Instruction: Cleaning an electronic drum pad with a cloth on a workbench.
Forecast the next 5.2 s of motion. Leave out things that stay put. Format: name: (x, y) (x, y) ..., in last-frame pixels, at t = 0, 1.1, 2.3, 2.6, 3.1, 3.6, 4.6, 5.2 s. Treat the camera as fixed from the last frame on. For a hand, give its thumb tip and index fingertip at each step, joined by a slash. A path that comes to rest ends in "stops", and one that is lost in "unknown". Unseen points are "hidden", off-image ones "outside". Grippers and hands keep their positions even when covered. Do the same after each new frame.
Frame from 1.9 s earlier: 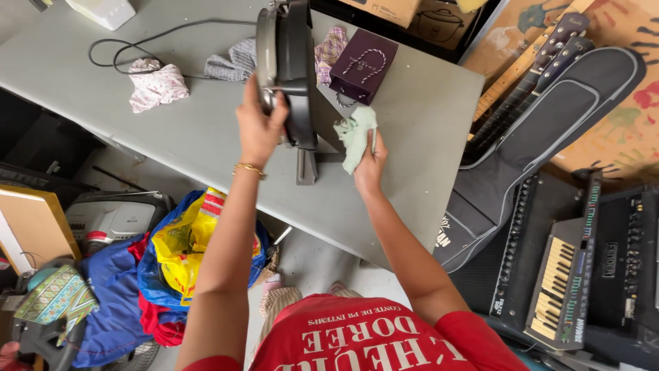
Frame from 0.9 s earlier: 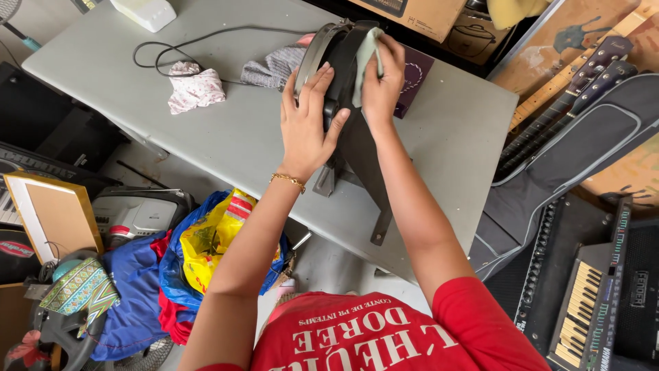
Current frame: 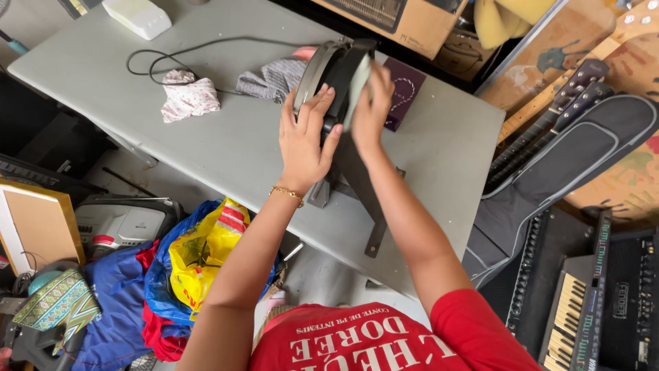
pale green cloth: (358, 85) (347, 121) (371, 95) (364, 102) (371, 81) (377, 91) (352, 141) (347, 165)
black electronic drum pad on metal stand: (336, 88) (332, 86) (342, 93) (340, 93) (337, 93) (342, 92) (338, 101) (337, 101)
left hand: (340, 125)/(330, 91) (324, 119)/(328, 91) (341, 128)/(329, 96) stops
right hand: (365, 77)/(364, 61) (347, 128)/(344, 104) (366, 100)/(369, 86) (364, 109)/(379, 82) (375, 75)/(371, 63) (377, 90)/(380, 77) (336, 154)/(351, 127) (350, 160)/(349, 141)

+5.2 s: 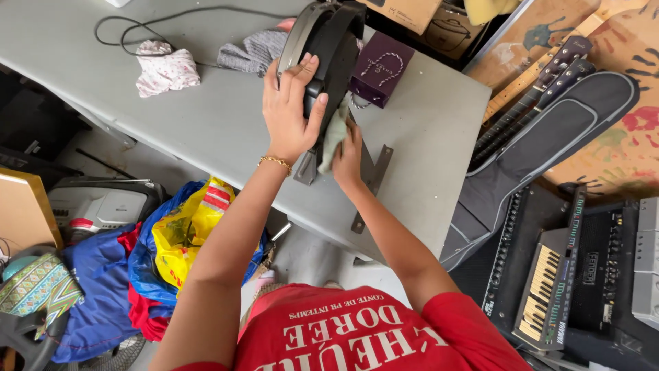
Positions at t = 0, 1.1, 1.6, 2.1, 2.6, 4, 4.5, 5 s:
pale green cloth: (335, 136) (359, 119) (349, 127) (355, 151) (360, 147) (341, 136) (360, 97) (358, 97)
black electronic drum pad on metal stand: (323, 62) (328, 67) (332, 60) (332, 56) (330, 60) (335, 71) (328, 65) (327, 64)
right hand: (337, 131)/(336, 111) (367, 122)/(378, 118) (351, 118)/(364, 103) (355, 146)/(369, 126) (358, 145)/(373, 128) (339, 135)/(355, 119) (354, 104)/(363, 95) (354, 100)/(356, 88)

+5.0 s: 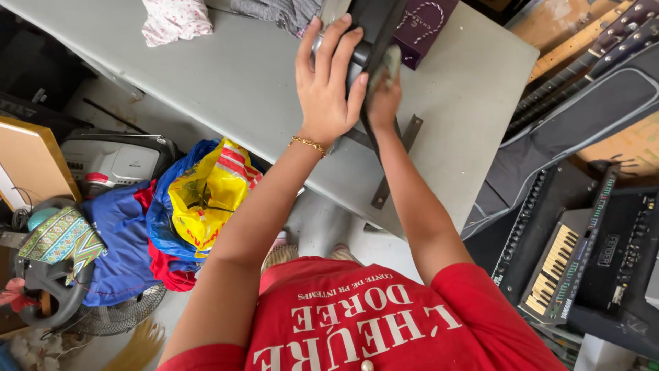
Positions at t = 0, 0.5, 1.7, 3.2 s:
pale green cloth: (388, 66) (391, 63) (387, 98) (411, 140)
black electronic drum pad on metal stand: (364, 33) (370, 34) (375, 36) (383, 29)
right hand: (383, 70)/(387, 55) (391, 65)/(387, 61) (391, 94)/(403, 79) (407, 140)/(420, 136)

